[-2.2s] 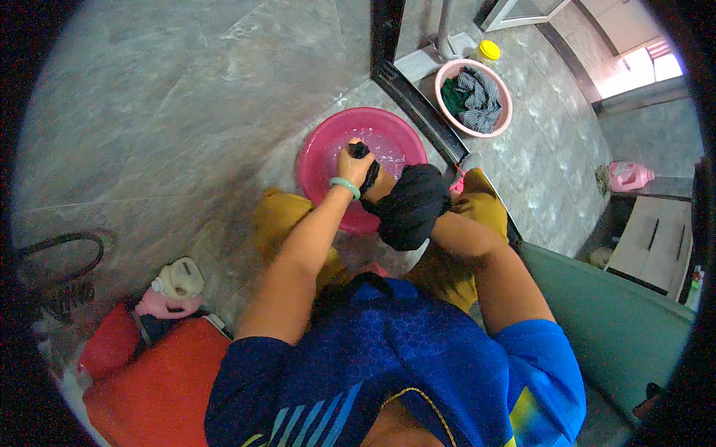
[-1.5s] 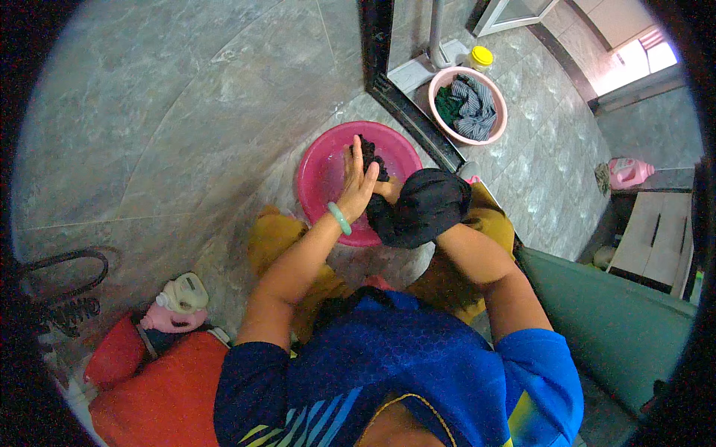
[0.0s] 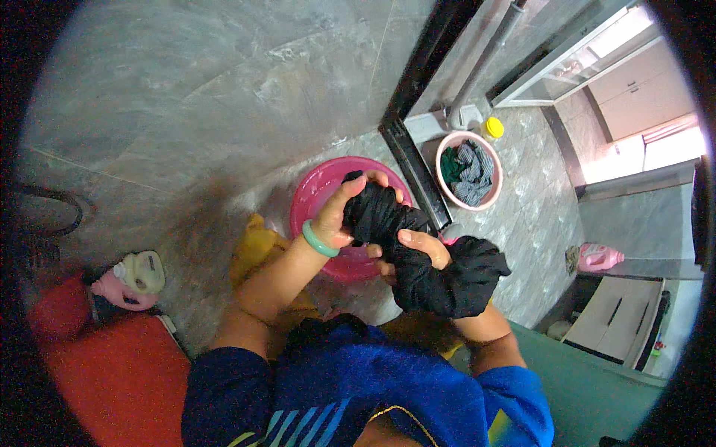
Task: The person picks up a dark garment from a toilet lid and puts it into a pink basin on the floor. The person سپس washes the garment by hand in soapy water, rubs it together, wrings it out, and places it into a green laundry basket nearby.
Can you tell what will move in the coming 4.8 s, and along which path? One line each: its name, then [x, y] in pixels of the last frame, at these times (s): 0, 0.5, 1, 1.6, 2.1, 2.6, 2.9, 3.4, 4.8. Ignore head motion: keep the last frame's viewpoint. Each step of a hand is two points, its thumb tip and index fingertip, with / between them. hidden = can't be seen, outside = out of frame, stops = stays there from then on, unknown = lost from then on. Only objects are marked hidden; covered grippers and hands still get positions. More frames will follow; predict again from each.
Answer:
black garment: [423, 255] [427, 249] [420, 276] [395, 265] [385, 259] [366, 257] [401, 237] [509, 142] [461, 167]
left hand: [357, 176]/[383, 182] [365, 205]/[385, 206] [377, 221]/[370, 229] [363, 223]/[356, 225] [357, 219]/[348, 223] [342, 220]/[334, 219] [342, 174]/[341, 176] [343, 180]/[341, 170] [342, 224]/[343, 218]
right hand: [405, 229]/[372, 230] [398, 251]/[370, 228] [354, 271]/[356, 256] [353, 265]/[355, 255] [363, 258]/[365, 249] [365, 245]/[367, 237] [397, 210]/[401, 202] [527, 131]/[539, 122] [452, 190]/[458, 171]

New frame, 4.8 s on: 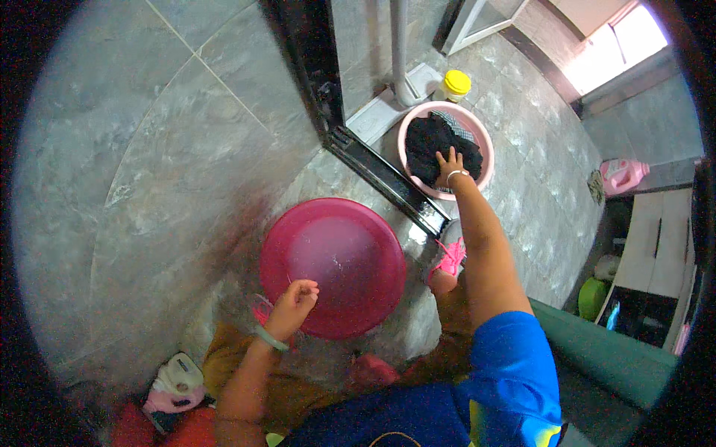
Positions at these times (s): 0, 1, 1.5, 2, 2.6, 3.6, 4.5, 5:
black trousers: hidden outside outside hidden outside [332, 270] [329, 269] [319, 284]
left hand: [312, 298]/[313, 288] [348, 253]/[349, 249] [324, 257]/[322, 259] [337, 261]/[337, 255] [296, 284]/[315, 255] [329, 274]/[317, 256] [312, 265]/[301, 258] [311, 272]/[322, 266]
right hand: [436, 178]/[434, 152] outside outside unknown

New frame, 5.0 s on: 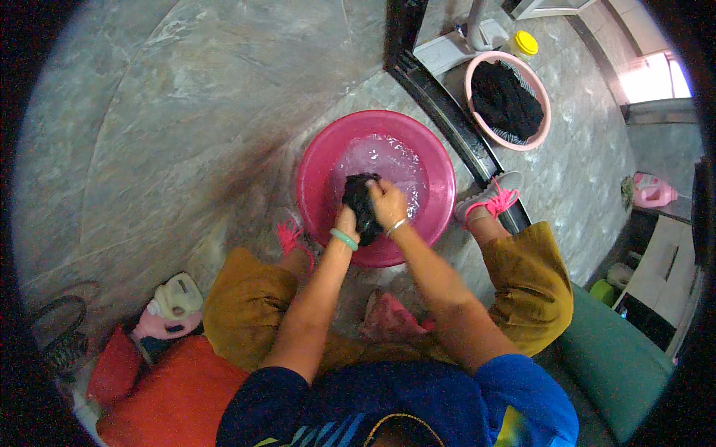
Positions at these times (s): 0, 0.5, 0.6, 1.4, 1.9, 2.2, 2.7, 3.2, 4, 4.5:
black trousers: [361, 205] [378, 189] [375, 195] [375, 190] [387, 196] [378, 193] [380, 200] [375, 184] [378, 192] [387, 180]
left hand: [353, 191]/[365, 188] [363, 197]/[348, 174] [369, 201]/[365, 181] [334, 169]/[355, 169] [361, 194]/[360, 183] [363, 199]/[348, 179] [365, 168]/[360, 155] [349, 180]/[365, 177] [371, 196]/[368, 175] [365, 165]/[353, 156]
right hand: [371, 181]/[377, 187] [374, 200]/[378, 176] [372, 200]/[373, 177] [344, 204]/[351, 195] [396, 158]/[400, 159] [378, 201]/[381, 179] [380, 167]/[382, 159] [338, 211]/[350, 200] [380, 201]/[380, 181] [376, 160]/[375, 152]

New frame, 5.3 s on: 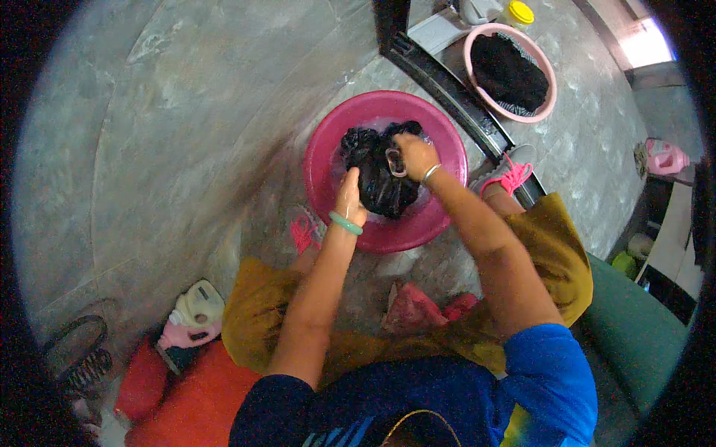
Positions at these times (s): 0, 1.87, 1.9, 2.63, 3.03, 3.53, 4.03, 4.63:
black trousers: [381, 170] [374, 173] [376, 175] [376, 203] [369, 183] [207, 195] [277, 160] [385, 170]
left hand: [351, 166]/[363, 163] [330, 182]/[318, 172] [328, 184]/[316, 173] [340, 225]/[330, 210] [273, 202]/[270, 187] unknown
right hand: [398, 154]/[397, 141] [426, 194]/[415, 176] [427, 199]/[415, 183] [416, 187]/[423, 173] [462, 121]/[453, 104] unknown

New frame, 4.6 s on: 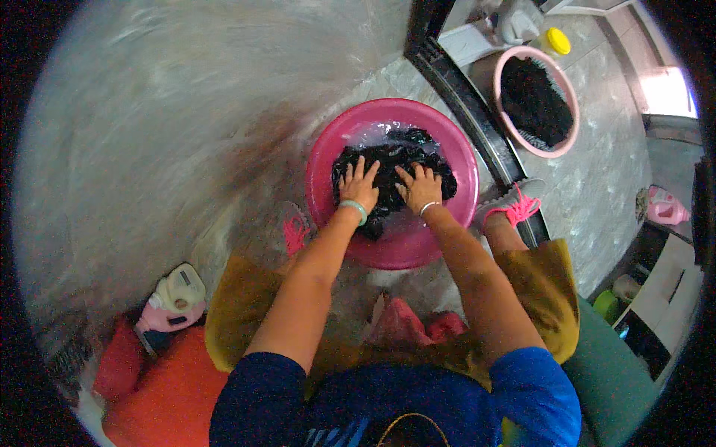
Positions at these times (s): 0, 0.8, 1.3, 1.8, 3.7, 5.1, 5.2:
black trousers: [392, 177] [383, 204] [447, 245] hidden [367, 207] [377, 178] [384, 184]
left hand: [372, 187]/[373, 164] [391, 149]/[375, 118] [409, 225]/[359, 125] [526, 249]/[503, 122] [372, 201]/[369, 189] [357, 157]/[388, 155] [360, 171]/[385, 164]
right hand: [401, 184]/[401, 168] [378, 191]/[377, 144] unknown

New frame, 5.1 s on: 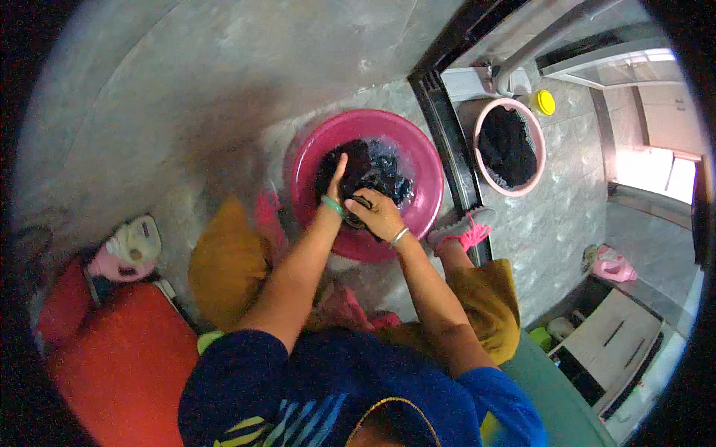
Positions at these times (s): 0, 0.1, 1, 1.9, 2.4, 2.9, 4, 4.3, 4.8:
black trousers: [362, 181] [369, 187] [370, 192] [360, 206] [363, 191] [377, 181] [380, 185] [381, 187] [375, 189]
left hand: [350, 159]/[375, 165] [351, 171]/[373, 172] [408, 211]/[393, 192] [370, 184]/[386, 185] [381, 169]/[370, 163] [375, 196]/[364, 187] [399, 170]/[392, 160] [365, 187]/[349, 182] [358, 185]/[349, 181]
right hand: [362, 199]/[366, 194] [352, 213]/[357, 207] [398, 180]/[405, 161] [352, 236]/[359, 225] [417, 166]/[408, 169] [390, 187]/[397, 172] [428, 171]/[427, 166] [389, 178]/[400, 148] [387, 182]/[386, 167]

